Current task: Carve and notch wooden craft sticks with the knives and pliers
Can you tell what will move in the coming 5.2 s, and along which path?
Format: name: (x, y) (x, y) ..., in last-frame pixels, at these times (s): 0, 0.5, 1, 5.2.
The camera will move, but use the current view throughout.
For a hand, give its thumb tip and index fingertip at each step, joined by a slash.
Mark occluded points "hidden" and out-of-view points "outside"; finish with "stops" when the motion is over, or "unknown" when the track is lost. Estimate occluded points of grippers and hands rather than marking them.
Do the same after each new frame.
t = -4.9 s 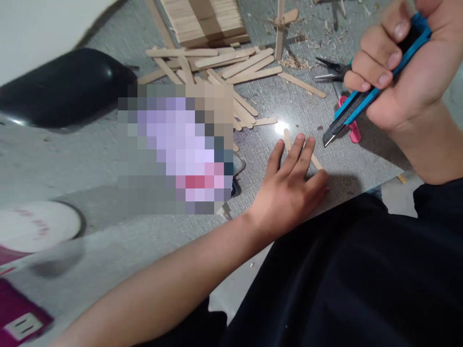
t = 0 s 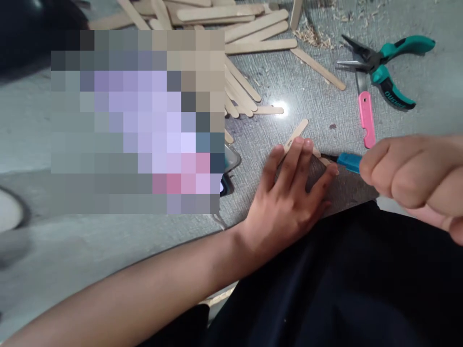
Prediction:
blue utility knife: (376, 169) (418, 192) hidden (375, 183)
left hand: (328, 199)/(334, 166) (328, 197)/(334, 163) (326, 197)/(337, 164) (330, 201)/(322, 178)

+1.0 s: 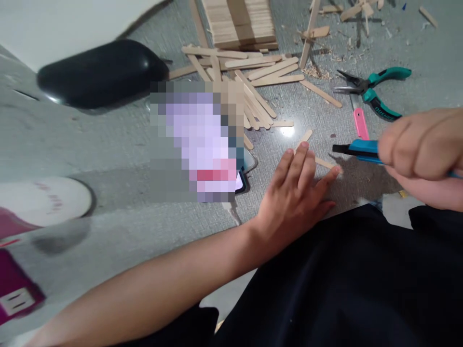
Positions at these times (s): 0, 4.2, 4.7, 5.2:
blue utility knife: hidden (368, 175) (376, 166) (384, 156)
slotted wooden craft stick: (300, 145) (297, 154) stops
left hand: (329, 199)/(337, 166) (332, 199)/(325, 179) stops

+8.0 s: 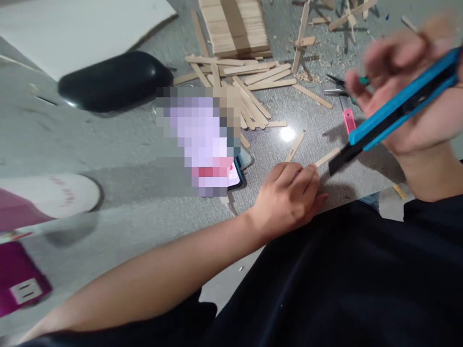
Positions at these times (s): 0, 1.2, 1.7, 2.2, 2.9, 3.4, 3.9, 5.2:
blue utility knife: (402, 106) (355, 163) (351, 167) (346, 177) (345, 176) (340, 179) (342, 178) (344, 174)
left hand: (325, 192)/(319, 177) (320, 184)/(328, 161) (323, 201)/(336, 182) (325, 204)/(338, 181) (327, 205)/(336, 181) (326, 207)/(337, 183) (325, 206)/(338, 184) (323, 204)/(336, 186)
right hand: (453, 23)/(441, 55) (382, 71)/(311, 69) (387, 92)/(309, 81) (362, 96)/(298, 100) (366, 93)/(299, 100) (362, 98)/(295, 114) (361, 101)/(293, 119) (368, 89)/(302, 119)

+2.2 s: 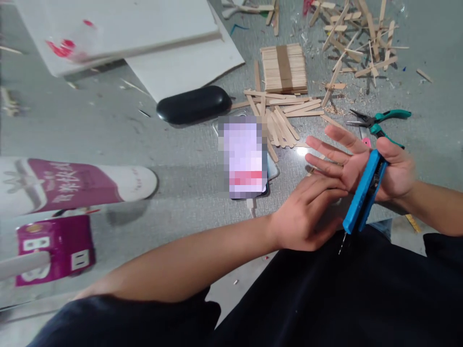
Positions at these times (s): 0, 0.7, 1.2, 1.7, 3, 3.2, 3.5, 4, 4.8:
blue utility knife: (363, 198) (363, 196) (359, 198) (359, 198) (362, 194) (369, 176) (383, 150) (394, 127) (383, 122)
wooden craft stick: hidden hidden hidden hidden hidden (331, 174) (331, 162) (331, 158) (336, 178)
left hand: (339, 221)/(354, 200) (341, 223)/(352, 200) (339, 225)/(353, 202) (339, 223)/(353, 203) (337, 221)/(351, 205) (334, 208)/(338, 189) (332, 206)/(332, 184) (331, 202)/(326, 168) (313, 174)/(322, 176)
right hand: (382, 133)/(329, 131) (385, 132)/(330, 131) (382, 135)/(326, 142) (380, 136)/(322, 144) (387, 129)/(331, 146) (404, 111)/(359, 156) outside/(392, 138) outside/(411, 113) outside/(396, 114)

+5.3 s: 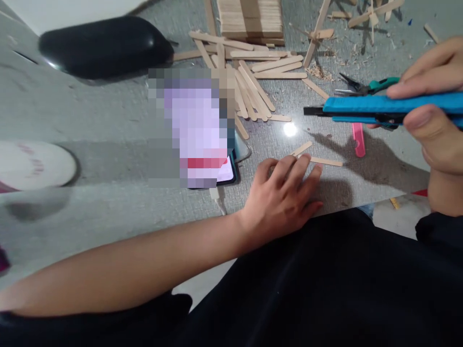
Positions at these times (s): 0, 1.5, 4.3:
blue utility knife: hidden (391, 148) (373, 159)
wooden craft stick: (321, 161) (323, 152) (322, 158)
slotted wooden craft stick: (296, 153) (300, 139) (300, 139)
left hand: (320, 198)/(320, 169) (318, 194)/(316, 155) (316, 196)/(316, 159)

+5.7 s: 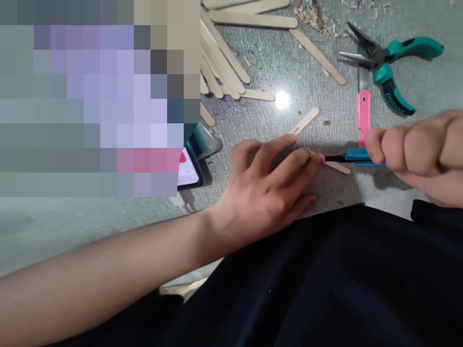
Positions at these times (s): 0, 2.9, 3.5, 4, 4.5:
blue utility knife: (391, 157) (382, 187) (379, 195) (383, 184) (390, 165)
wooden craft stick: (328, 163) (322, 164) (321, 165) (318, 164) (327, 168)
left hand: (312, 189)/(319, 159) (315, 200)/(312, 168) (316, 202)/(312, 166) (313, 203)/(316, 161) (316, 200)/(318, 162)

